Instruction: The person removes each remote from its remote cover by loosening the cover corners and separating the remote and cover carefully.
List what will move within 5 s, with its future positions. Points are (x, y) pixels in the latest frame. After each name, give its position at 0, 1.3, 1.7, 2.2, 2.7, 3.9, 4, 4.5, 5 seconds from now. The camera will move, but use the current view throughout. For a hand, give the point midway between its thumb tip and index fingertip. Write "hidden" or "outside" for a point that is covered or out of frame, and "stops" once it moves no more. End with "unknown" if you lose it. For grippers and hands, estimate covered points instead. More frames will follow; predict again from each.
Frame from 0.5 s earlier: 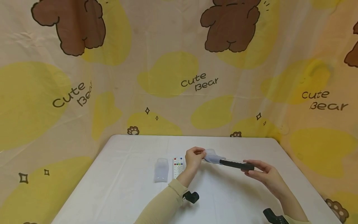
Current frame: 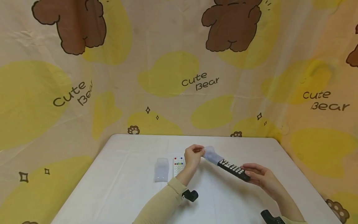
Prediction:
black remote control: (230, 168) (226, 170) (225, 171) (225, 172) (225, 173) (226, 175) stops
translucent remote cover: (212, 156) (211, 151) (211, 151) (210, 150) (210, 151) stops
left hand: (203, 150) (201, 143) (201, 143) (200, 143) (200, 143) (199, 142) stops
right hand: (242, 169) (237, 178) (237, 180) (237, 181) (237, 182) (237, 185) stops

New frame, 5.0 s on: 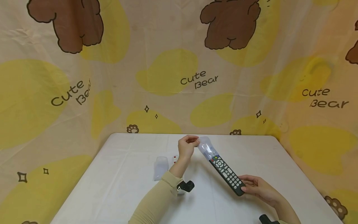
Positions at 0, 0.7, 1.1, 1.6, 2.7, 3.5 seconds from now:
translucent remote cover: (207, 148) (206, 148) (206, 148) (205, 147) (201, 161) (207, 170)
left hand: (196, 140) (196, 140) (196, 139) (195, 138) (194, 150) (201, 159)

